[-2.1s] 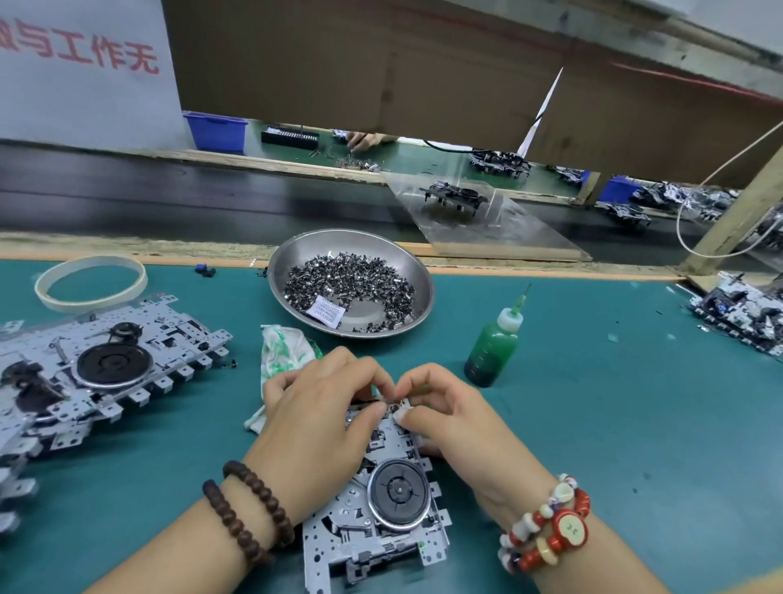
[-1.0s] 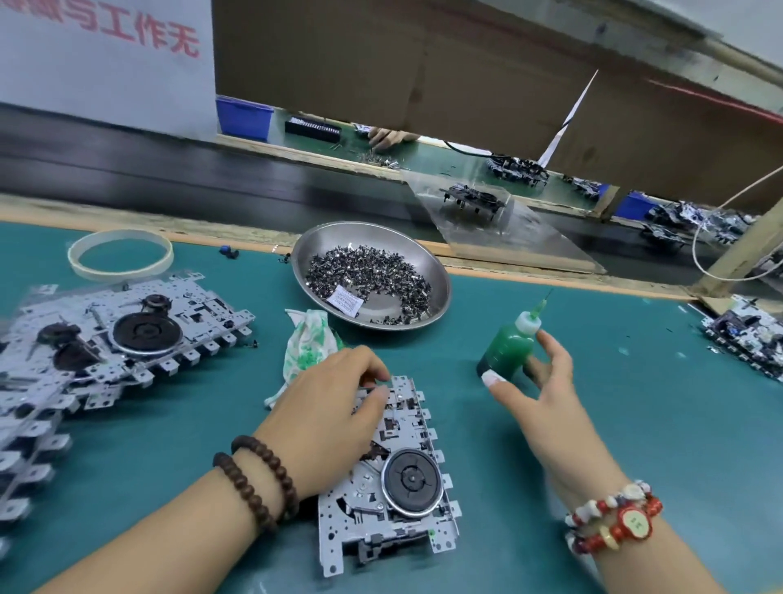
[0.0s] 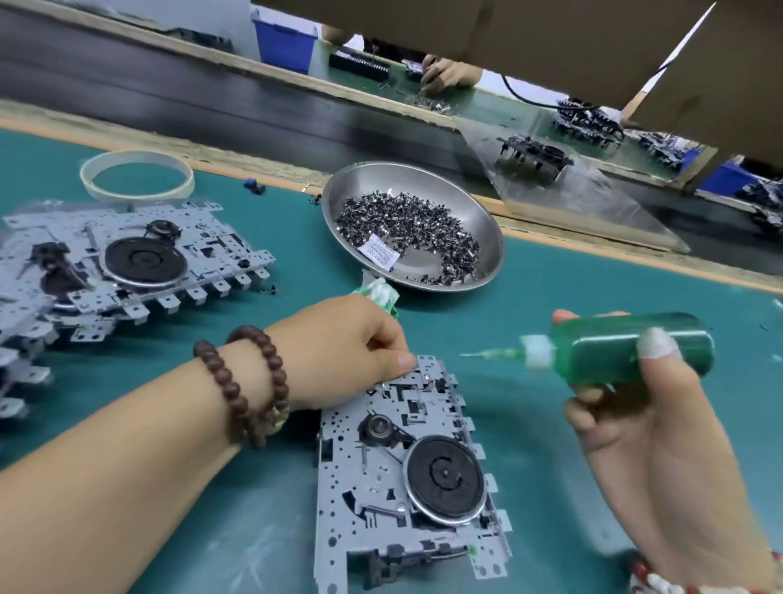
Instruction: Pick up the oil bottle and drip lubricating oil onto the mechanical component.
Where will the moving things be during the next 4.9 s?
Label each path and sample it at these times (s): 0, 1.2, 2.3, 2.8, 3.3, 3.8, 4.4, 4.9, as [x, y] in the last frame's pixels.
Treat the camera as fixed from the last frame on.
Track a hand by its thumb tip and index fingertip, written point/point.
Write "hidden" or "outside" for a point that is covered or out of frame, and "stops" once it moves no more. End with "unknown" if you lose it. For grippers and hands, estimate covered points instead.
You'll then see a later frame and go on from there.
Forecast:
green oil bottle with needle tip: [618, 349] [590, 373] [592, 377] [595, 372] [593, 376] [609, 370] [532, 397] [511, 396]
left hand: [420, 348]/[393, 375] [422, 347]/[398, 375] [424, 350]/[397, 376] [424, 350]/[398, 376] [422, 349]/[399, 376] [421, 346]/[400, 372] [427, 340]/[411, 364] [418, 332]/[418, 355]
right hand: [625, 339]/[598, 327] [613, 359]/[589, 350] [612, 359]/[594, 351] [594, 356]/[610, 358] [603, 355]/[602, 355] [639, 349]/[598, 367] [570, 393]/[498, 383] [537, 388]/[482, 370]

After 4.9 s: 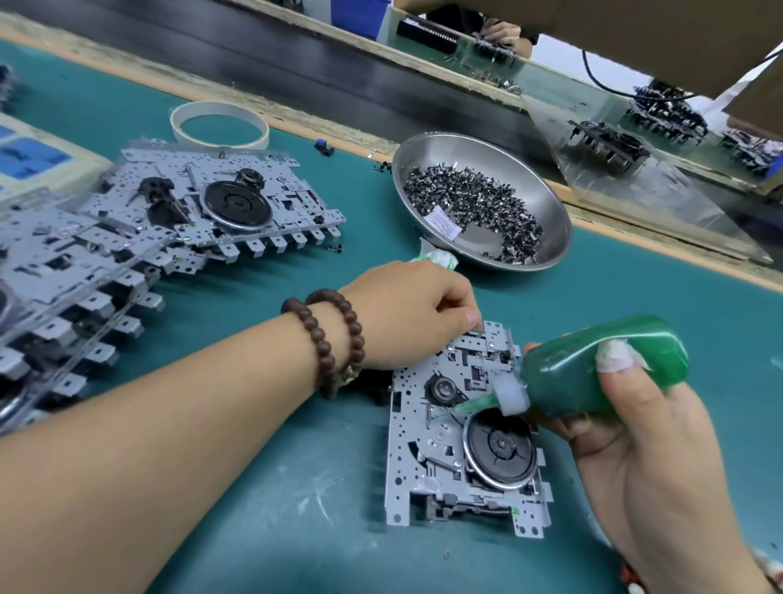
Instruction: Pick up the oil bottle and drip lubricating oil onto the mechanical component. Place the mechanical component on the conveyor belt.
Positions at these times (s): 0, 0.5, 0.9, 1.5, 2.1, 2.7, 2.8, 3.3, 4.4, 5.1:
metal cassette mechanism with black flywheel: [465, 429] [466, 429] [466, 429] [465, 429] [464, 429] [465, 425] [465, 425] [464, 420] hidden [672, 165]
green oil bottle with needle tip: [593, 370] [587, 370] [586, 370] [583, 372] [586, 370] [645, 355] [630, 372] [572, 354] [563, 362] [563, 362]
left hand: [481, 305]/[478, 328] [481, 308]/[478, 330] [479, 306]/[476, 328] [481, 306]/[476, 329] [480, 306]/[474, 329] [471, 268]/[476, 270] [449, 256]/[458, 249] [417, 407]/[404, 333] outside [656, 204]/[634, 153]
right hand: [638, 359]/[559, 344] [621, 363]/[558, 348] [624, 367]/[557, 349] [620, 369]/[556, 349] [603, 368]/[548, 349] [684, 354]/[637, 330] [662, 367]/[614, 346] [528, 375]/[571, 346] unknown

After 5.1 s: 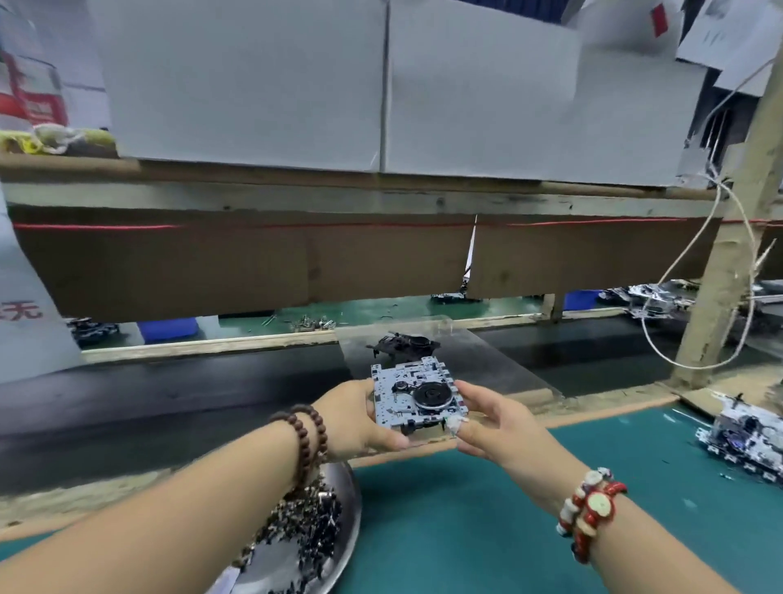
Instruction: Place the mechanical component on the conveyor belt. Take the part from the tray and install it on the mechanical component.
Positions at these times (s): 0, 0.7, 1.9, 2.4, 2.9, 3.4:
metal cassette mechanism with black flywheel: [416, 394] [405, 385] [403, 343] stops
green oil bottle with needle tip: outside outside outside outside outside [428, 552]
left hand: [411, 444]/[389, 390] [399, 403]/[371, 380] [268, 443]/[283, 401] outside unknown
right hand: [445, 423]/[446, 378] [422, 397]/[432, 375] [417, 498]/[396, 490] outside unknown

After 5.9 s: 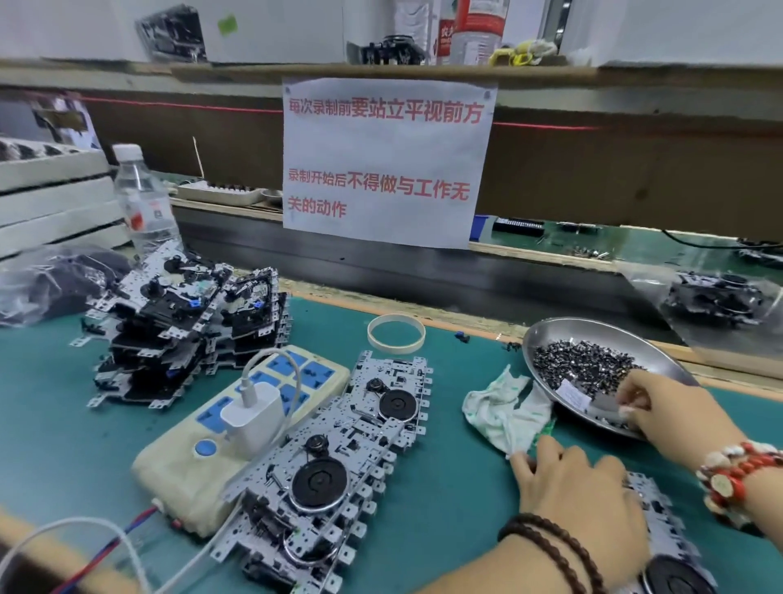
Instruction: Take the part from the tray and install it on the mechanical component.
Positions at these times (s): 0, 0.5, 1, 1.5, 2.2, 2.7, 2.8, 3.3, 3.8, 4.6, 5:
metal cassette mechanism with black flywheel: [655, 545] [651, 558] [648, 573] [644, 589] [643, 583] stops
small black metal part: hidden hidden hidden [660, 495] [664, 492] [661, 488] [660, 488] [658, 490] [650, 493] [643, 498] [645, 497]

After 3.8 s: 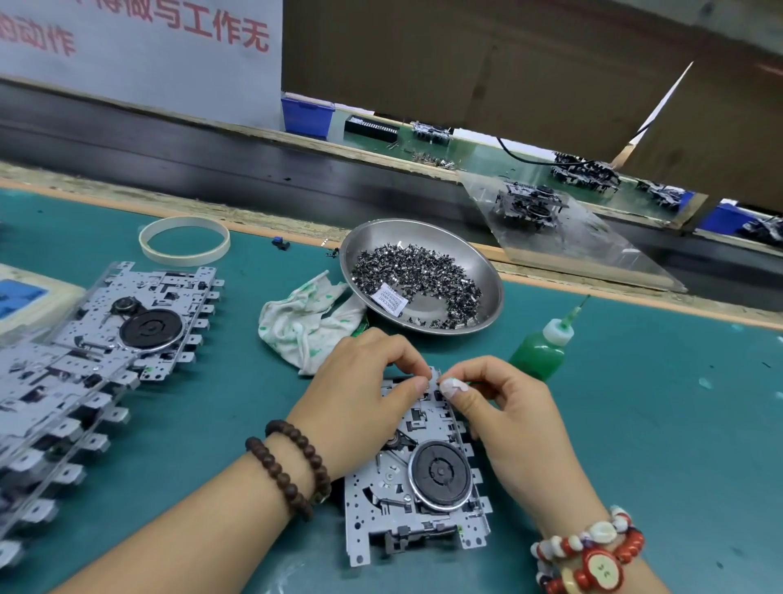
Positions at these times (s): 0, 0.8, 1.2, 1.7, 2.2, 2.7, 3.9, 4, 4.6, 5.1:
right hand: [434, 384]/[437, 391] [428, 384]/[432, 394] [432, 383]/[436, 394] [429, 380]/[433, 392] [439, 382]/[428, 389] [433, 400]/[429, 388] stops

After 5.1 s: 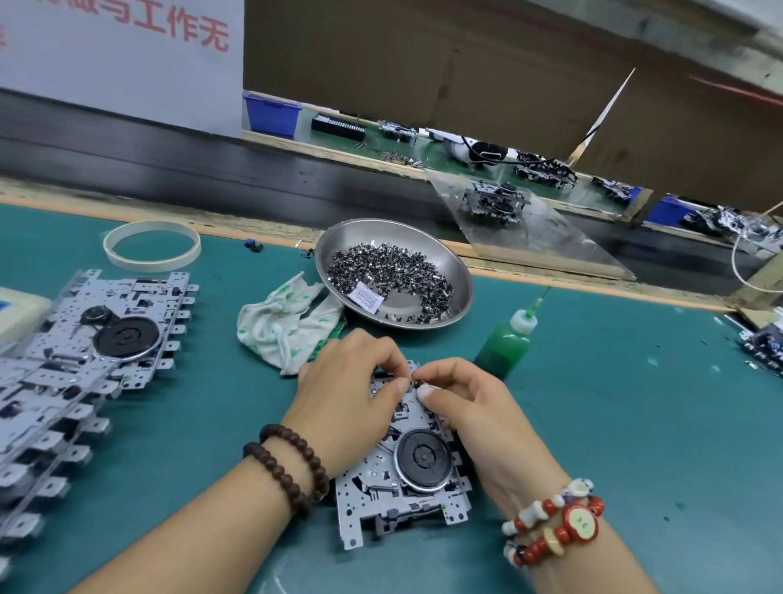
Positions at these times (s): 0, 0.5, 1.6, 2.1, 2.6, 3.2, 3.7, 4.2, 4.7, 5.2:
left hand: [411, 372]/[410, 383] [411, 371]/[412, 382] [416, 377]/[426, 384] [412, 377]/[418, 384] [410, 374]/[415, 384] [412, 371]/[416, 383] [410, 369]/[416, 381] [410, 371]/[416, 382] [411, 371]/[419, 380] [417, 388]/[426, 386]

